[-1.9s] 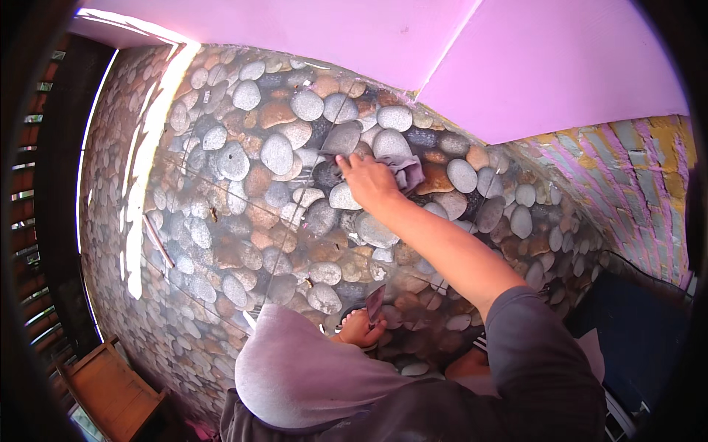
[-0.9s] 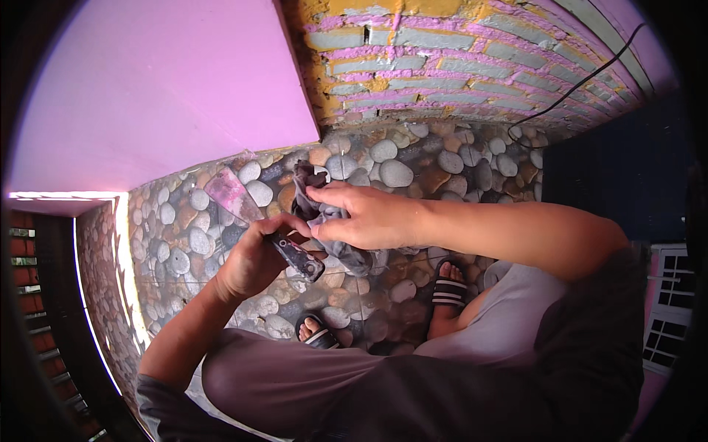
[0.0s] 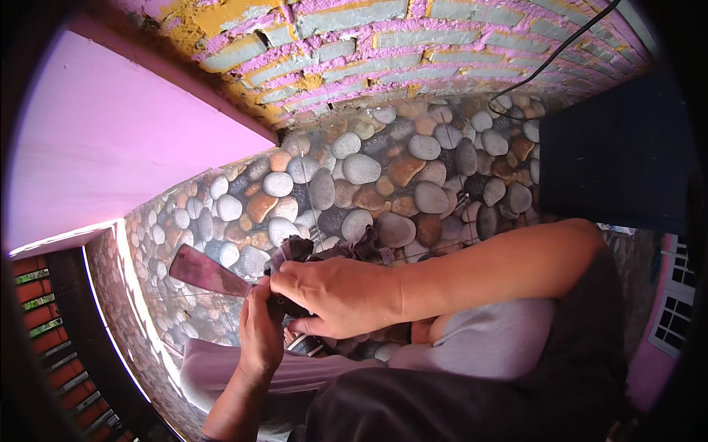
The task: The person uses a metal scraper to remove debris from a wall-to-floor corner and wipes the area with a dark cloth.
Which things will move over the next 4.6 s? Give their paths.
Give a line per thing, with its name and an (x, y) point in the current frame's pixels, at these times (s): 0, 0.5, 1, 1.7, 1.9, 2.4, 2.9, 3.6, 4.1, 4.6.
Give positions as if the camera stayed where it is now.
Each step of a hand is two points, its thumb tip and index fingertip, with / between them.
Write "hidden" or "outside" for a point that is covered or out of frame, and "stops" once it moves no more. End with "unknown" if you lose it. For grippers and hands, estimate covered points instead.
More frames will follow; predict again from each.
metal scraper with black handle: (238, 286) (281, 218) (447, 165) (395, 165) (404, 155) (442, 134) (457, 130) (465, 125) (466, 146) (469, 137)
dark grey cloth rag: (304, 260) (304, 263) (252, 284) (279, 262) (285, 265) (289, 263) (288, 273) (292, 268) (289, 267) (293, 261)
left hand: (280, 303)/(274, 282) (284, 264)/(314, 272) (209, 296)/(199, 317) (269, 281)/(244, 302) (273, 286)/(246, 307) (270, 284)/(244, 305) (271, 286)/(244, 307) (278, 286)/(250, 309) (265, 281)/(239, 304) (275, 274)/(249, 295)
right hand: (294, 326)/(288, 288) (322, 249)/(335, 231) (452, 176)/(446, 165) (406, 180)/(403, 169) (413, 166)/(407, 155) (446, 152)/(444, 140) (459, 146)/(456, 135) (467, 140)/(466, 128) (469, 165)/(468, 150) (468, 157)/(468, 143)

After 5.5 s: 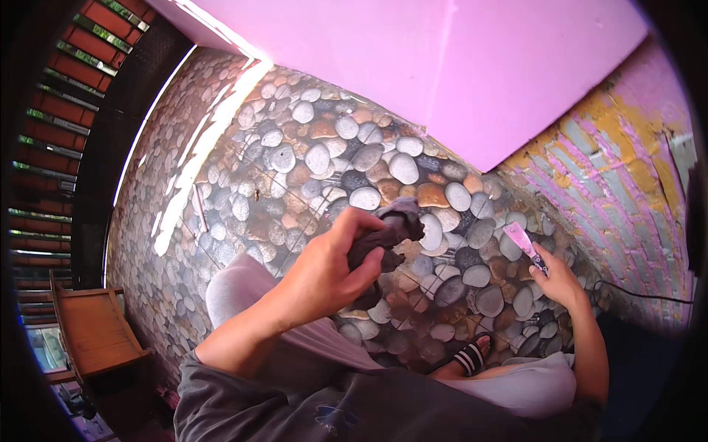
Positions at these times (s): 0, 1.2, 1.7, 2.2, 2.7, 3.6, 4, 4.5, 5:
metal scraper with black handle: (528, 248) (351, 115) (304, 128) (321, 143) (317, 157) (305, 158) (307, 151) (307, 150) (301, 137)
dark grey cloth rag: (384, 238) (114, 161) (95, 161) (134, 122) (195, 86) (173, 114) (172, 115) (169, 114) (161, 109)
left hand: (377, 253)/(376, 228) (102, 166)/(101, 160) (73, 147)/(75, 143) (114, 111)/(119, 105) (182, 69)/(186, 65) (154, 97)/(162, 91) (152, 98)/(159, 93) (153, 99)/(160, 95) (145, 100)/(153, 94)
right hand: (535, 271)/(537, 245) (364, 124)/(359, 112) (310, 134)/(311, 130) (330, 152)/(326, 148) (319, 171)/(321, 162) (306, 169)/(310, 164) (304, 166)/(310, 161) (305, 162)/(310, 158) (302, 146)/(306, 144)

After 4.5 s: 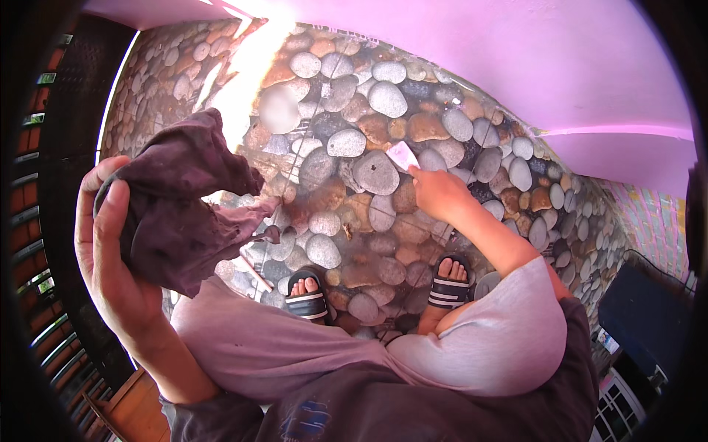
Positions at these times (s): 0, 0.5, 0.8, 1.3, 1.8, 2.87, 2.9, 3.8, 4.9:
metal scraper with black handle: (409, 164) (397, 145) (382, 135) (372, 128) (381, 108) (331, 134) (329, 135) (329, 184) (303, 161)
dark grey cloth rag: (183, 204) (156, 207) (143, 200) (143, 194) (145, 202) (121, 226) (119, 230) (102, 258) (101, 253)
left hand: (111, 188)/(123, 159) (90, 204)/(102, 166) (96, 195)/(105, 162) (100, 187)/(109, 159) (106, 184)/(113, 157) (78, 219)/(88, 180) (76, 223)/(85, 183) (74, 276)/(69, 244) (65, 268)/(70, 231)
right hand: (418, 185)/(412, 173) (410, 163)/(403, 154) (386, 145)/(383, 138) (386, 144)/(385, 139) (390, 126)/(387, 119) (346, 158)/(342, 151) (344, 152)/(341, 147) (342, 200)/(344, 193) (312, 180)/(318, 176)

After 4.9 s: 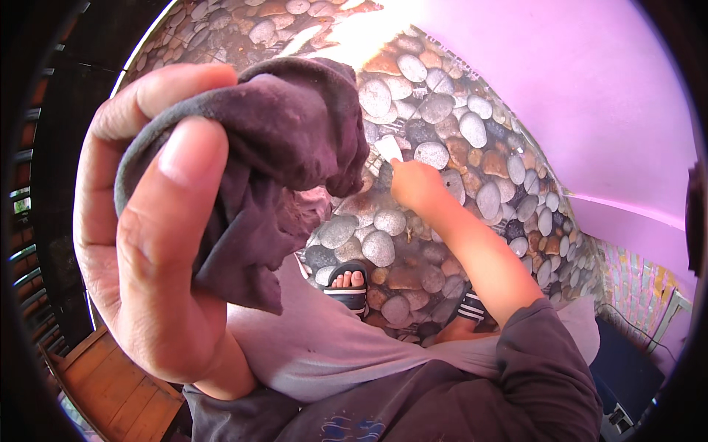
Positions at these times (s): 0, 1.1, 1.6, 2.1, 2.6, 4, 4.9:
metal scraper with black handle: (393, 155) (381, 159) (408, 138) (439, 117) (481, 109) (475, 92) (454, 73)
dark grey cloth rag: (265, 171) (250, 166) (298, 155) (359, 147) (430, 160) (455, 104) (479, 105)
left hand: (124, 168)/(167, 93) (120, 185)/(159, 89) (152, 247)/(166, 116) (213, 189)/(264, 79) (310, 161)/(353, 26) (414, 73)/(376, 40) (470, 87)/(412, 57)
right hand: (399, 176)/(400, 173) (384, 184)/(387, 170) (409, 162)/(410, 152) (440, 136)/(441, 130) (480, 124)/(480, 110) (476, 108)/(471, 95) (439, 90)/(439, 94)

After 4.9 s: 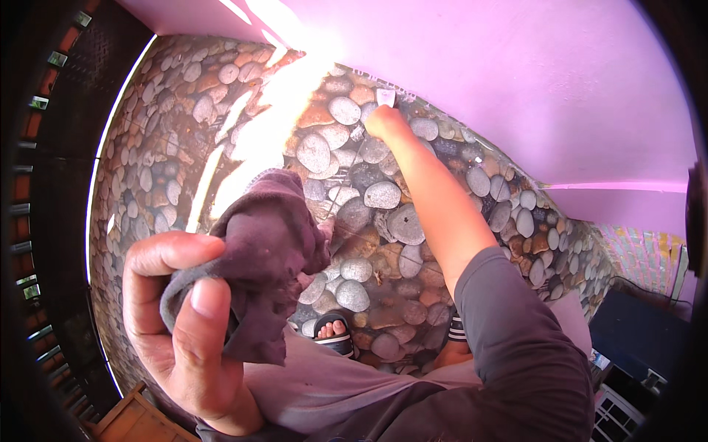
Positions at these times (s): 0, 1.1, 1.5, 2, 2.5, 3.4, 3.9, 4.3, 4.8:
metal scraper with black handle: (385, 102) (395, 116) (385, 119) (391, 123) (392, 120) (439, 141) (489, 181) (487, 188) (495, 177)
dark grey cloth rag: (260, 260) (282, 261) (283, 289) (285, 303) (297, 304) (298, 333) (346, 296) (390, 274) (397, 276)
left hand: (202, 293)/(195, 243) (211, 291)/(204, 239) (212, 321)/(201, 263) (211, 339)/(201, 282) (227, 332)/(218, 284) (214, 371)/(203, 318) (270, 304)/(266, 262) (352, 275)/(338, 242) (361, 281)/(344, 243)
right hand: (373, 125)/(376, 128) (378, 129)/(376, 135) (387, 111)/(383, 116) (374, 136)/(373, 142) (394, 112)/(390, 116) (438, 150)/(441, 162) (493, 198)/(487, 185) (494, 206)/(485, 195) (499, 195)/(491, 184)

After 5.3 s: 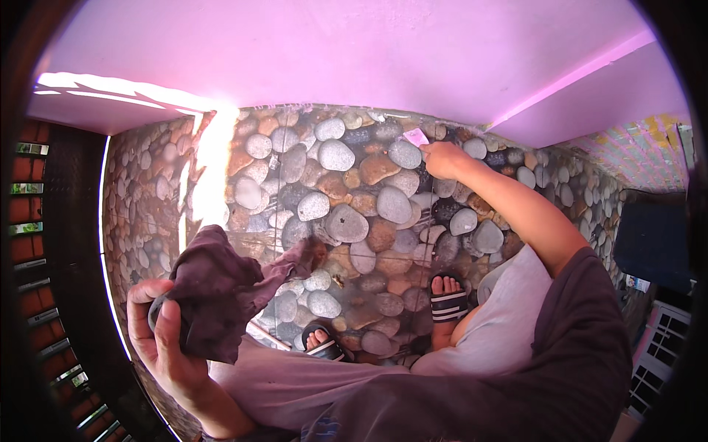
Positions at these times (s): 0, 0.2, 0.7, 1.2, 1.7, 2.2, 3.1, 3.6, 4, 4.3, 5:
metal scraper with black handle: (420, 141) (418, 139) (336, 140) (192, 287) (247, 281) (265, 262) (224, 254) (229, 253) (290, 263) (236, 296) (205, 257)
dark grey cloth rag: (216, 293) (211, 295) (237, 284) (268, 262) (285, 243) (326, 216) (297, 246) (299, 250) (366, 158) (465, 185) (434, 179)
left hand: (165, 305)/(167, 284) (166, 307)/(165, 287) (195, 278)/(198, 261) (203, 268)/(242, 267) (287, 273)/(313, 287) (297, 262)/(317, 240) (275, 239)/(259, 255) (279, 238)/(266, 252) (323, 251)/(353, 242) (261, 279)/(311, 290) (224, 247)/(264, 260)
right hand: (429, 158)/(420, 150) (428, 161)/(418, 151) (360, 167)/(361, 133) (306, 213)/(294, 169) (298, 215)/(279, 216) (347, 184)/(318, 175) (326, 221)/(308, 173) (307, 260)/(288, 220) (367, 104)/(332, 118) (494, 134)/(450, 127) (410, 141)/(411, 130)

